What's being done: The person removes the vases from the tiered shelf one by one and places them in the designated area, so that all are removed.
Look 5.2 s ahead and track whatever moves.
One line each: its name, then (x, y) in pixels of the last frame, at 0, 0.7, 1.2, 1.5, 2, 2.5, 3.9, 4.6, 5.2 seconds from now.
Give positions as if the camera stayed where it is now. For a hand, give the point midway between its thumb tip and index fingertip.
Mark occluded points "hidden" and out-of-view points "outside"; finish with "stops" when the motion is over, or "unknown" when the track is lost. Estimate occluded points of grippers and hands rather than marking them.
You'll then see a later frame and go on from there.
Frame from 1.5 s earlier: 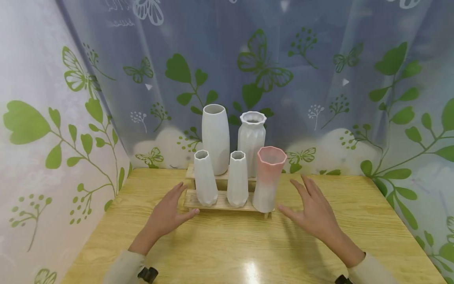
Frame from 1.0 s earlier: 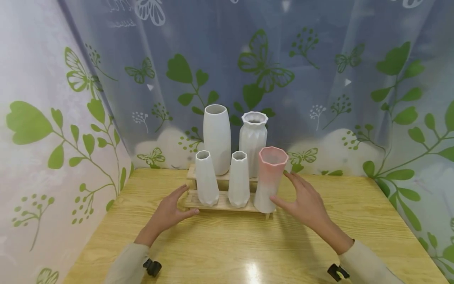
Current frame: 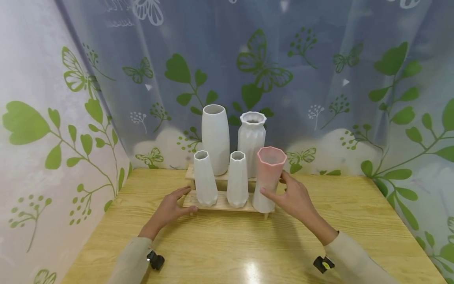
pink and white gradient vase: (268, 180) (268, 180) (268, 181) (270, 181) (281, 184) (296, 183) (339, 180) (355, 174) (368, 173)
right hand: (265, 178) (264, 179) (265, 181) (267, 181) (276, 184) (290, 183) (330, 181) (345, 175) (358, 175)

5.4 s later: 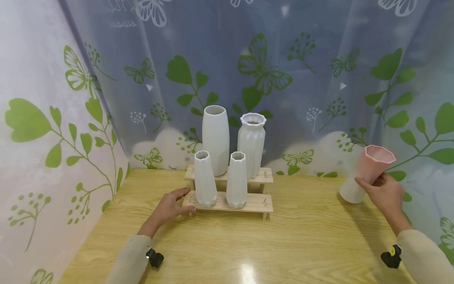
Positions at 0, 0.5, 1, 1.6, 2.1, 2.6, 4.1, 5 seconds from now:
right hand: (355, 176) (355, 177) (355, 181) (357, 179) (368, 180) (360, 184) (293, 175) (254, 181)

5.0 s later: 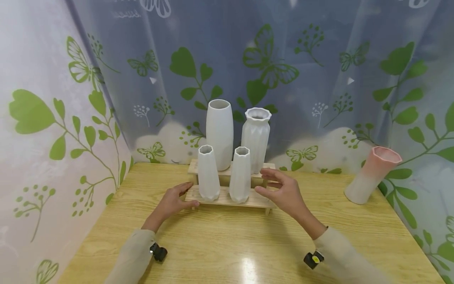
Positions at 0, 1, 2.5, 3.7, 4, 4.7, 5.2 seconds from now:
small white tapered vase: (240, 176) (240, 176) (247, 174) (279, 173) (292, 173) (313, 172) (325, 169)
right hand: (257, 177) (240, 178) (243, 176) (273, 176) (284, 177) (305, 174) (316, 172)

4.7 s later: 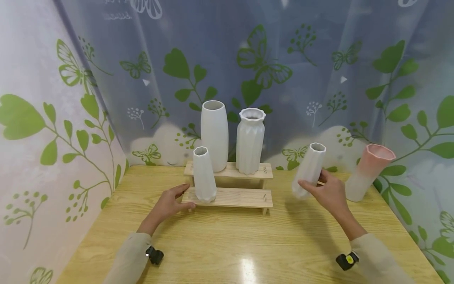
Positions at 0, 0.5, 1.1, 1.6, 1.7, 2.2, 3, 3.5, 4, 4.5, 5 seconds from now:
small white tapered vase: (309, 171) (321, 168) (332, 167) (335, 169) stops
right hand: (300, 173) (312, 171) (322, 169) (324, 171) (324, 172) (325, 174) (326, 174) (330, 175) (331, 178) (313, 175) (294, 176)

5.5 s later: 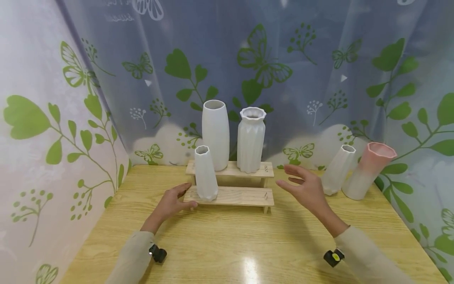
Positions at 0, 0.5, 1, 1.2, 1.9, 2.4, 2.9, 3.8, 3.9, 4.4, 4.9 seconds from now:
small white tapered vase: (205, 174) (205, 174) (205, 174) (205, 174) (205, 174) (205, 174) (206, 173) (208, 176) (209, 176) (219, 179) (231, 177)
right hand: (278, 172) (259, 171) (242, 177) (237, 176) (214, 173) (207, 175) (206, 175) (207, 177) (208, 177) (218, 180) (229, 179)

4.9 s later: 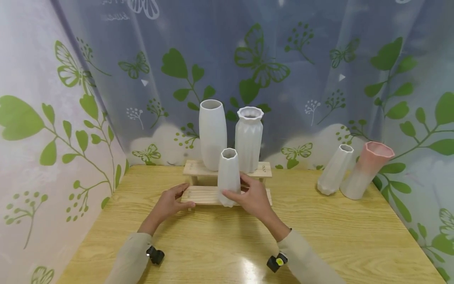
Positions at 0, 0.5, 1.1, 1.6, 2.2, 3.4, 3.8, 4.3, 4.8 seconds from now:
small white tapered vase: (228, 177) (241, 177) (263, 174) (272, 174) (289, 172) (306, 175) (307, 175) (307, 172) (304, 172)
right hand: (227, 179) (239, 179) (259, 177) (267, 177) (281, 175) (299, 177) (300, 175) (299, 172) (298, 171)

